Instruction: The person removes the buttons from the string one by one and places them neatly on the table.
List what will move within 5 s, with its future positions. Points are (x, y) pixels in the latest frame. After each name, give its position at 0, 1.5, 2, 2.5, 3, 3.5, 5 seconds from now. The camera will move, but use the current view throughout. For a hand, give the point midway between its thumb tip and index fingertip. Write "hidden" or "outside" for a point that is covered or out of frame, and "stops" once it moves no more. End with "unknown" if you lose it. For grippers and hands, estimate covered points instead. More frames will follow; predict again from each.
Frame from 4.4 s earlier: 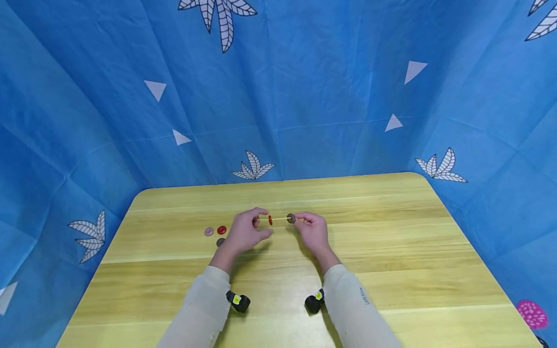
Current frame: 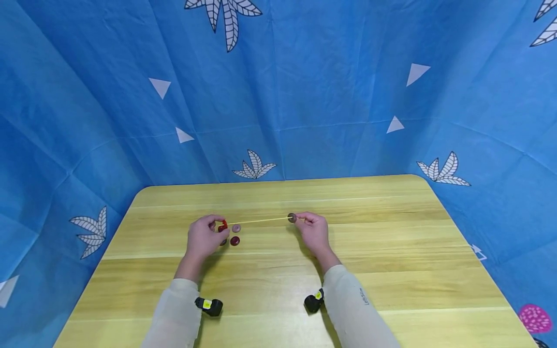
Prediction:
red button: (225, 224) (207, 240) stops
yellow string: (259, 220) (257, 232) (258, 232) (259, 232) (258, 232) (258, 232) (280, 227)
left hand: (230, 225) (213, 240) (214, 240) (214, 239) (213, 239) (213, 234) (270, 219)

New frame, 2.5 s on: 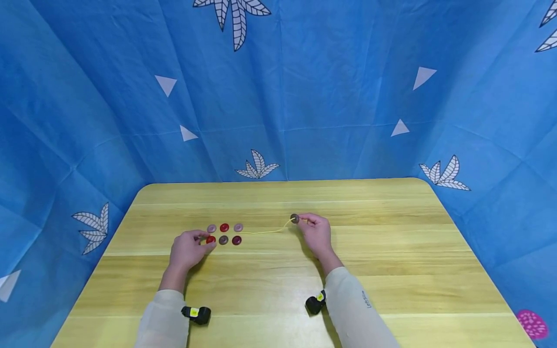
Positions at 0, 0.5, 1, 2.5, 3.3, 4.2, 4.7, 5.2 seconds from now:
yellow string: (261, 232) (261, 232) (261, 232) (282, 228) (288, 221) stops
left hand: (216, 239) (215, 238) (215, 233) (273, 219) (290, 224) (288, 218) (297, 219) (300, 220)

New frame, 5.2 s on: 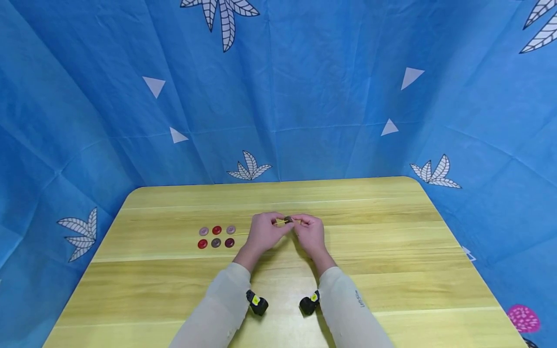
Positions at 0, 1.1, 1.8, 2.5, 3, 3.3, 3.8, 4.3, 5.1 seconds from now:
dark gray button: (288, 219) (288, 217) (282, 219) (269, 216) (261, 218) (256, 219) (248, 221) (243, 225) (230, 228)
yellow string: (281, 221) (284, 219) (287, 218) (281, 217) (276, 218) (274, 218) (270, 218) (267, 220) (261, 222)
left hand: (292, 220) (292, 216) (287, 218) (275, 215) (266, 217) (262, 218) (253, 221) (249, 225) (235, 228)

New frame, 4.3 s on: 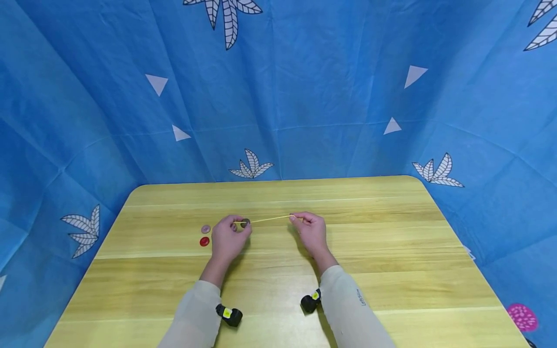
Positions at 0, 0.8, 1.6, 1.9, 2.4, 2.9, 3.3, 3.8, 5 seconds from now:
dark gray button: (245, 223) (232, 226) (223, 232) (220, 234) (215, 235) (209, 234) (218, 243) (228, 251) (230, 255)
yellow string: (269, 218) (263, 220) (259, 223) (258, 224) (256, 225) (253, 226) (278, 226) stops
left hand: (250, 223) (237, 226) (229, 231) (227, 233) (221, 235) (215, 234) (223, 241) (234, 251) (235, 255)

